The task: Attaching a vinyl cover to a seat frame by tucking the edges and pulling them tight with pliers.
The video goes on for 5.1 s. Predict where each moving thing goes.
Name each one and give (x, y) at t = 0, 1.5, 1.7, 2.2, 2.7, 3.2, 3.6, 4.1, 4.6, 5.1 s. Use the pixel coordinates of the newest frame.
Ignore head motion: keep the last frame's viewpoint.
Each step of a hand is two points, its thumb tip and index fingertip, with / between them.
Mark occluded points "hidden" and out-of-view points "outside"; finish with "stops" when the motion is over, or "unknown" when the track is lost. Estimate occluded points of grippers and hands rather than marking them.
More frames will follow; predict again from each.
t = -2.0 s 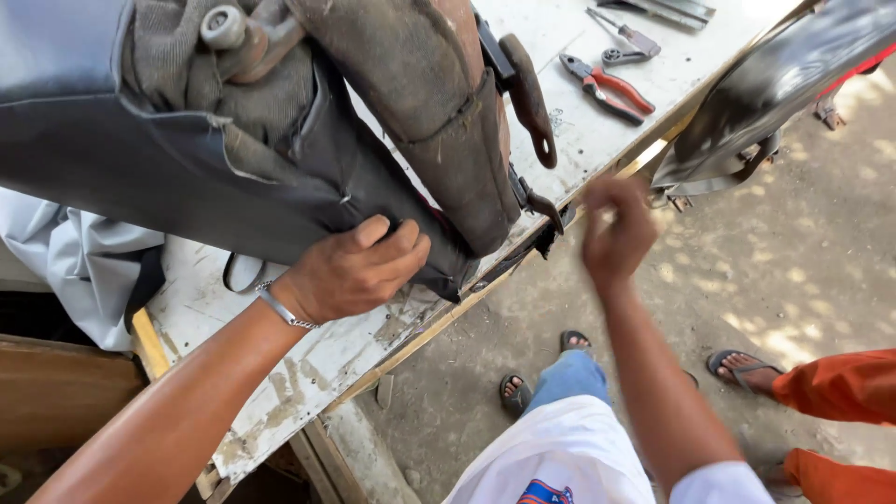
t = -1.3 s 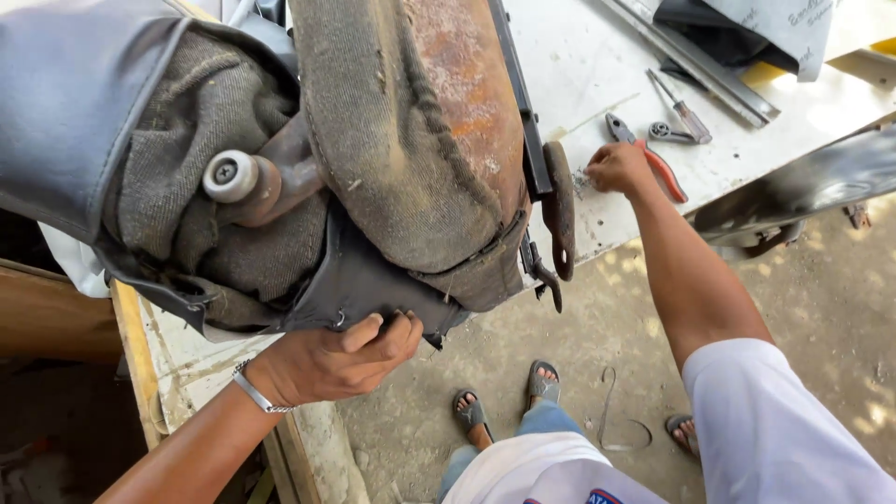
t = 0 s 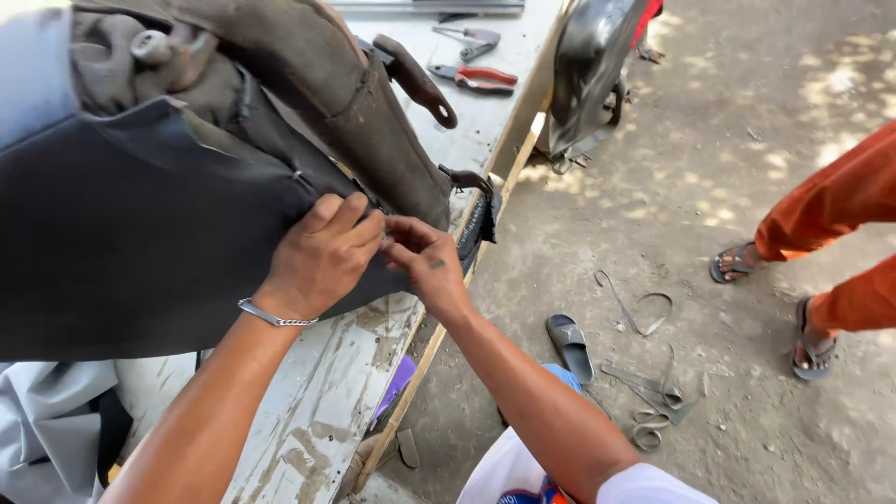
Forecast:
red and black handled pliers: (470, 77) (470, 77) (470, 77) (470, 77) (464, 77) (526, 88) (447, 268) (435, 264) stops
right hand: (380, 240)/(381, 225) (374, 247)/(378, 233) (374, 249)/(377, 237) (378, 242)/(379, 232) (476, 89)/(482, 65) (527, 105)/(534, 110) (465, 312)/(483, 303) (454, 329)/(458, 308) (440, 328)/(451, 303) (444, 323)/(454, 289)

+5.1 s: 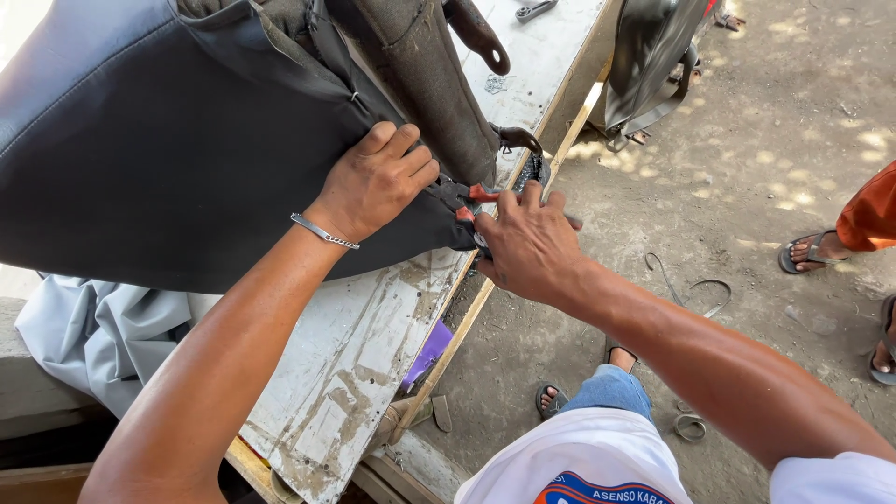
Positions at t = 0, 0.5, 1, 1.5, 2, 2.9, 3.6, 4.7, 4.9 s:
red and black handled pliers: (473, 204) (481, 205) (478, 197) (499, 195) (533, 37) (543, 44) stops
left hand: (428, 159)/(417, 174) (428, 160)/(417, 171) (426, 159)/(414, 173) (429, 151)/(414, 164) (426, 154)/(420, 157) (420, 150)/(419, 136) (414, 169)/(410, 145) (417, 164)/(402, 162) (418, 165)/(402, 162)
right hand: (484, 265)/(495, 233) (498, 265)/(506, 244) (505, 247)/(509, 227) (541, 226)/(545, 208) (527, 66)/(534, 57) (522, 105)/(517, 103) (430, 168)/(427, 168) (409, 179)/(416, 166) (406, 179)/(413, 165)

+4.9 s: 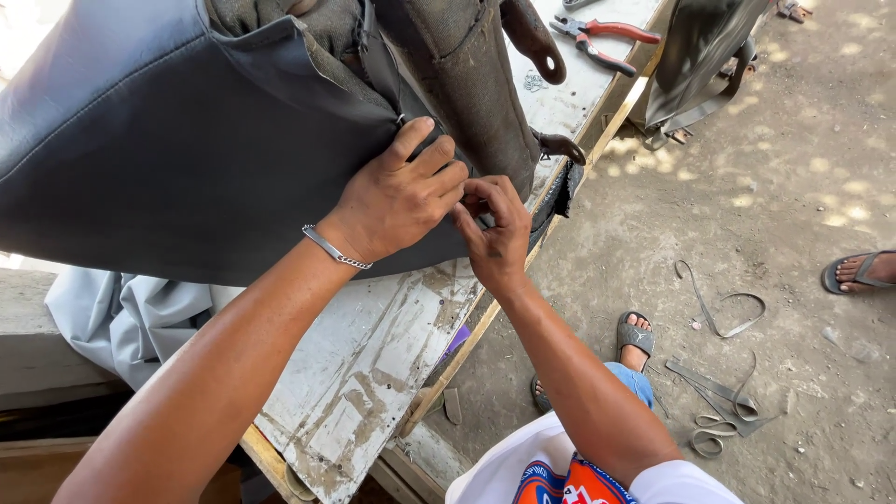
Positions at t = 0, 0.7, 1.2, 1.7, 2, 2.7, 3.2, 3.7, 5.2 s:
red and black handled pliers: (599, 39) (599, 39) (588, 24) (630, 181) (522, 222) (506, 227) stops
left hand: (466, 181)/(449, 178) (464, 194)/(453, 184) (455, 172)/(450, 168) (453, 174)/(452, 174) (446, 166)/(438, 189) (447, 168)/(437, 190) (451, 160)/(442, 183) (451, 169)/(446, 178) (456, 169)/(443, 180)
right hand: (452, 196)/(460, 181) (454, 198)/(462, 178) (588, 56)/(597, 19) (638, 207)/(655, 217) (526, 278)/(559, 276) (497, 280)/(529, 275) (498, 275)/(528, 260) (496, 282)/(523, 283) (505, 279)/(535, 273)

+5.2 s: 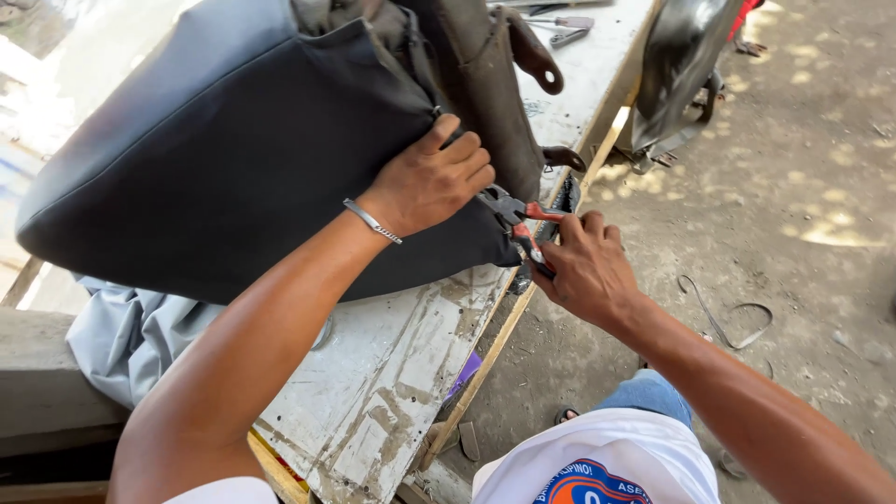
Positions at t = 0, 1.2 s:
red and black handled pliers: (524, 220) (557, 66)
left hand: (484, 161)/(472, 172) (429, 143)/(430, 141)
right hand: (528, 271)/(556, 263) (560, 76)/(573, 73)

